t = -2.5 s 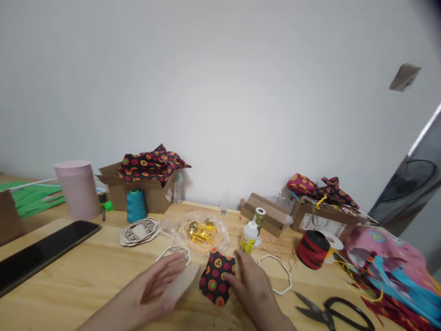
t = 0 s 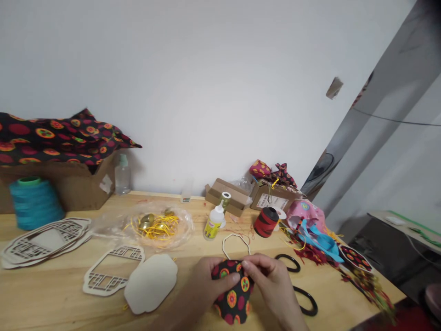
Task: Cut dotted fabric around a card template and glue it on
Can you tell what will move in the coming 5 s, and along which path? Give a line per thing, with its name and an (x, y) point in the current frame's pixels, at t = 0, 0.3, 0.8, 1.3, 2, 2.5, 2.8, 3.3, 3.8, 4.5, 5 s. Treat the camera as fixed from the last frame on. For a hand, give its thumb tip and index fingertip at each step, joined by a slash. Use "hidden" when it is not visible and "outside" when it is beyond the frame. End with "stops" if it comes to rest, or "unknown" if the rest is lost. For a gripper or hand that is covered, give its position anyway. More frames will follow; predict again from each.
dotted black fabric piece: (233, 291) (232, 295) (231, 293) (234, 299) (231, 295) (233, 289) (233, 289) (245, 289) (236, 294) (234, 290) (241, 274)
left hand: (242, 276)/(240, 282) (244, 274)/(239, 291) (244, 275)/(244, 288) (246, 284)/(248, 294) (245, 278)/(245, 292) (247, 273)/(245, 287) (242, 268)/(244, 282) (238, 265)/(238, 263) (234, 249)/(243, 267) (238, 263)/(236, 273) (241, 268)/(245, 273)
right hand: (241, 261)/(237, 267) (273, 254)/(274, 270) (251, 272)/(246, 277) (263, 257)/(263, 273) (319, 241)/(321, 243) (315, 230)/(312, 232) (260, 294)/(244, 271) (253, 279)/(254, 292) (253, 277)/(243, 290) (251, 273)/(242, 283) (242, 307)/(237, 297)

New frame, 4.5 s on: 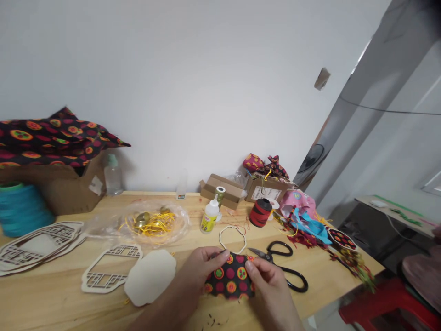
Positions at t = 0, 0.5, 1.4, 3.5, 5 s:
dotted black fabric piece: (231, 277) (236, 262) (247, 268) (240, 276) (233, 281)
left hand: (233, 252)/(232, 261) (236, 256)/(240, 260) (240, 257)/(247, 264) (241, 260)/(251, 258) (237, 258)/(242, 268)
right hand: (246, 260)/(238, 270) (238, 291)/(233, 282) (260, 259)/(263, 248) (274, 283)/(263, 277) (260, 309)/(257, 300)

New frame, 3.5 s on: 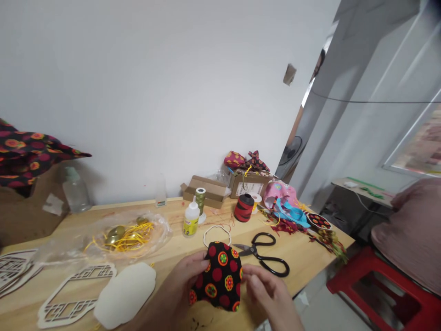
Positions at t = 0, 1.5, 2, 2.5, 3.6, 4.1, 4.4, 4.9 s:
dotted black fabric piece: (219, 276) (214, 282) (208, 272) (214, 286) (212, 271) (216, 247) (188, 250) (113, 323)
left hand: (218, 260)/(229, 256) (217, 258)/(224, 267) (212, 250)/(215, 252) (207, 244)/(233, 264) (197, 238)/(225, 249) (206, 246)/(214, 248) (194, 237)/(201, 240) (122, 323)/(127, 307)
right hand: (251, 276)/(243, 272) (241, 305)/(238, 297) (279, 274)/(277, 275) (282, 284)/(279, 283) (247, 274)/(247, 264) (223, 241)/(222, 240) (194, 275)/(186, 268) (194, 235)/(198, 221)

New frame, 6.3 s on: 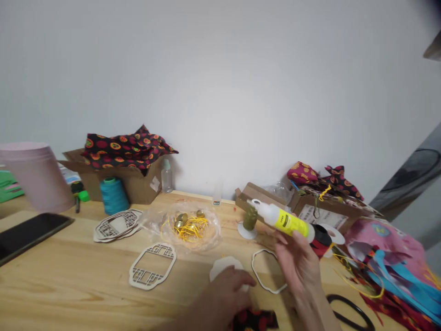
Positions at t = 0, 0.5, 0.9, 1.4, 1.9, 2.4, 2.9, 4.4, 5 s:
dotted black fabric piece: (254, 320) (252, 316) (250, 312) (241, 315) (230, 318) (219, 322) hidden (173, 316) (209, 302)
plain cream card template: (227, 275) (229, 278) (230, 278) (232, 284) (232, 285) (234, 285) (232, 287) (214, 294) (230, 293)
glue bottle with yellow label: (286, 222) (259, 232) (265, 233) (263, 230) (268, 241) (259, 240) (271, 236) (282, 236) (262, 239)
left hand: (252, 324)/(256, 319) (261, 325)/(262, 330) (230, 321)/(254, 291) outside/(266, 330) outside (202, 325)/(224, 320) unknown
right hand: (293, 227)/(294, 217) (270, 228)/(261, 221) (275, 226)/(264, 224) (254, 231)/(256, 221) (248, 242)/(256, 243) (242, 242)/(250, 244) (274, 225)/(268, 228) (284, 223)/(275, 228) (254, 235)/(253, 232)

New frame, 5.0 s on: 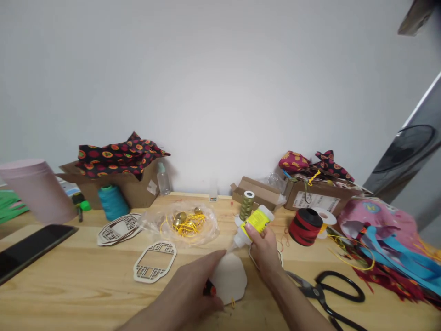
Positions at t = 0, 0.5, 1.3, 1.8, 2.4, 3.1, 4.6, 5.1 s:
dotted black fabric piece: (209, 289) (208, 265) (209, 279) (205, 274) (206, 274) (206, 276) stops
glue bottle with yellow label: (253, 226) (260, 222) (251, 218) (254, 217) (255, 217) (255, 219) (252, 220) (246, 224)
left hand: (215, 304)/(225, 255) (209, 274)/(222, 259) (216, 296)/(223, 282) (211, 288)/(220, 280) (211, 290)/(220, 279) (211, 294)/(220, 279) (210, 295)/(219, 280) (206, 298)/(217, 282)
right hand: (246, 224)/(246, 222) (246, 223)/(252, 223) (242, 215)/(246, 214) (247, 210)/(250, 212) (246, 212)/(250, 213) (248, 213)/(252, 214) (242, 216)/(247, 215) (232, 226)/(240, 224)

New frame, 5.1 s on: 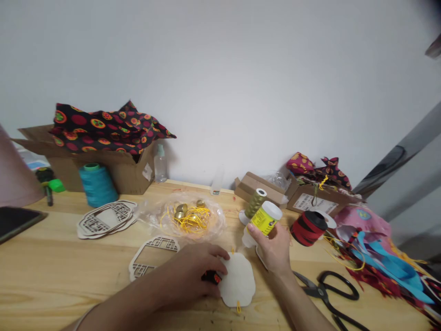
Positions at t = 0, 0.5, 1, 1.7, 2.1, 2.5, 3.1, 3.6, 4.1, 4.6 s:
glue bottle with yellow label: (262, 223) (255, 226) (253, 227) (252, 226) (262, 219) (267, 216) (273, 218) (273, 218) (270, 218) (259, 221)
right hand: (248, 224)/(254, 223) (241, 228)/(248, 229) (238, 229)/(247, 231) (238, 230)/(246, 229) (255, 215)/(254, 217) (267, 215)/(263, 213) (265, 218)/(271, 220) (267, 216)/(273, 221) (262, 218)/(268, 220) (246, 228)/(254, 221)

